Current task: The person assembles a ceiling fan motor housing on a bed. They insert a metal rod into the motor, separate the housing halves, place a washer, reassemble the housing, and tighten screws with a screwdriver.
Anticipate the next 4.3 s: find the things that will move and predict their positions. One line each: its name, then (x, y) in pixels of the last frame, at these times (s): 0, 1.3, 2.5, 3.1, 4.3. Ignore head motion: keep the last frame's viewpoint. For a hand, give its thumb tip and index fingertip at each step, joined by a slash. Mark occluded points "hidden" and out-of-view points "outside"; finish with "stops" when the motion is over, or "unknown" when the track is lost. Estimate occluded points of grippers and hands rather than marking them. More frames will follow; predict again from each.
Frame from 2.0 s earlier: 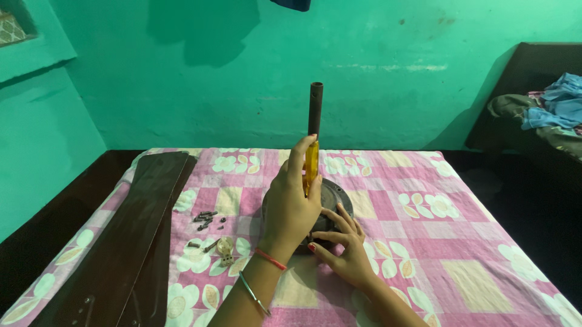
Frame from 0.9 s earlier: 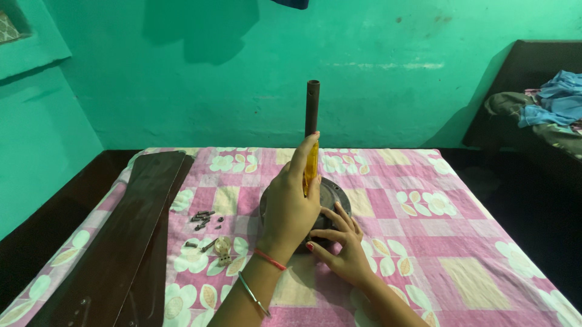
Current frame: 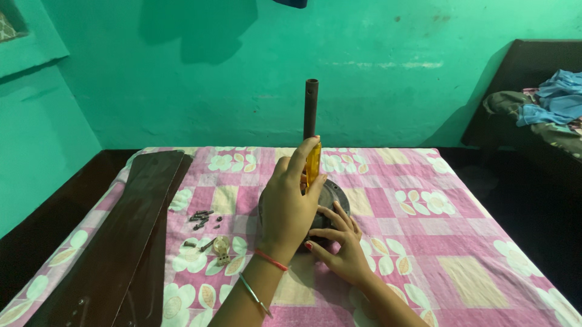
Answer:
yellow-handled screwdriver: (310, 182) (310, 183) (318, 178) (305, 184) (279, 282)
left hand: (323, 177)/(313, 140) (324, 173)/(314, 135) (324, 176)/(318, 138) (317, 176)/(306, 137) (268, 284)/(265, 269)

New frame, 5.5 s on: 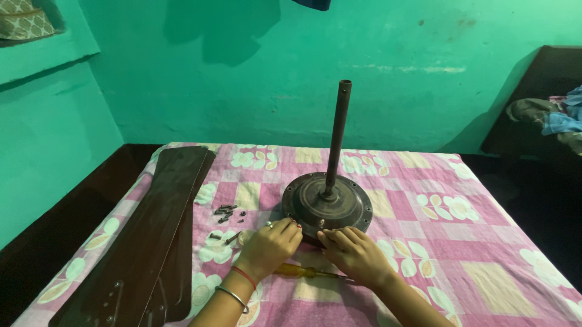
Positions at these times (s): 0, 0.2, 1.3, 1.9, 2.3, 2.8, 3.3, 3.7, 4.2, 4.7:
left hand: (292, 237)/(296, 231) (298, 241)/(299, 235) (283, 229)/(286, 223) (296, 240)/(298, 235) (316, 248)/(320, 238) (282, 229)/(289, 217) (295, 238)/(299, 227) (312, 248)/(315, 236) (287, 239)/(294, 225) (293, 234)/(286, 222)
right hand: (326, 252)/(319, 234) (332, 252)/(324, 234) (309, 253)/(303, 225) (326, 254)/(318, 234) (345, 251)/(343, 234) (316, 252)/(310, 230) (329, 253)/(324, 235) (343, 250)/(341, 235) (343, 251)/(337, 233) (334, 254)/(341, 232)

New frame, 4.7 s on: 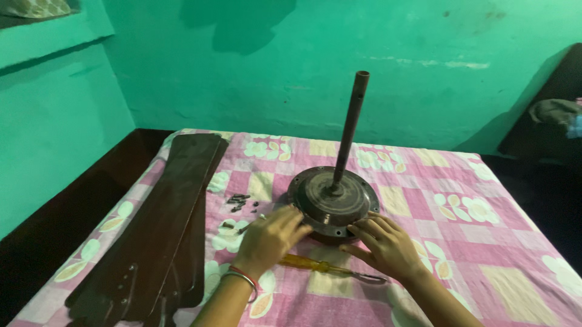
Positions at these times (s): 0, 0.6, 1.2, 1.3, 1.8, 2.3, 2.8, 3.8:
left hand: (303, 225)/(296, 213) (220, 207)/(216, 209) (229, 207)/(224, 208) (229, 207)/(225, 209) (236, 199)/(234, 199) (330, 237)/(330, 230) (338, 241)/(338, 228) (311, 216)/(307, 204)
right hand: (344, 247)/(352, 226) (243, 215)/(241, 212) (230, 229)/(231, 221) (240, 240)/(238, 228) (275, 251)/(272, 243) (353, 231)/(354, 202) stops

